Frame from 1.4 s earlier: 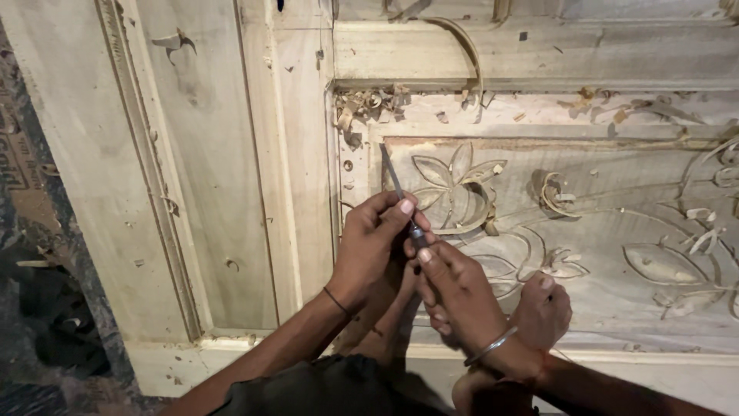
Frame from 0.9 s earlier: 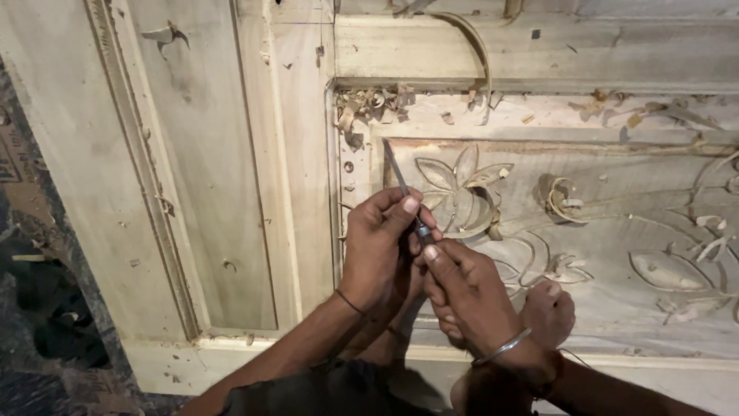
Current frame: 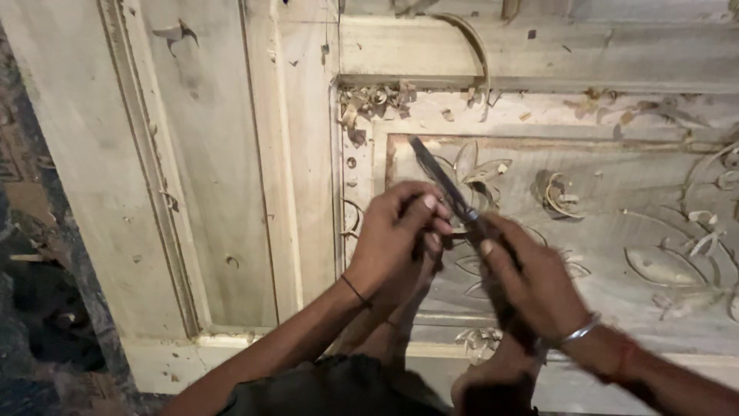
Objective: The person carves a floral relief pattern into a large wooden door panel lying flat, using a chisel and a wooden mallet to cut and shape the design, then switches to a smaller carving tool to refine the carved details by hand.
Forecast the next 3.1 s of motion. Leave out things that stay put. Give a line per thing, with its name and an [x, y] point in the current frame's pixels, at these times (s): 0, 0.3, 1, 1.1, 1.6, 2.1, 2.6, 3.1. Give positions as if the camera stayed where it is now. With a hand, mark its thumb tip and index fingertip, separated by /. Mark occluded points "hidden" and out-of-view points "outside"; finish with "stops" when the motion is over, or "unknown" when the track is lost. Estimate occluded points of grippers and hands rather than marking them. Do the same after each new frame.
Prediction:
flat steel chisel with dark wooden handle: [469, 216] [488, 188] [490, 185] [490, 186] [515, 195] [531, 155] [526, 153] [522, 148]
left hand: [430, 197]/[441, 195] [401, 191]/[405, 180] [407, 197]/[410, 184] [407, 196]/[409, 183] [441, 169]/[462, 193] [452, 140]/[480, 160] [449, 139]/[475, 160] [447, 143]/[469, 158]
right hand: [483, 245]/[480, 216] [520, 230]/[508, 185] [522, 228]/[500, 184] [527, 228]/[506, 185] [553, 215]/[534, 196] [591, 178]/[572, 146] [583, 177]/[565, 149] [577, 186]/[558, 160]

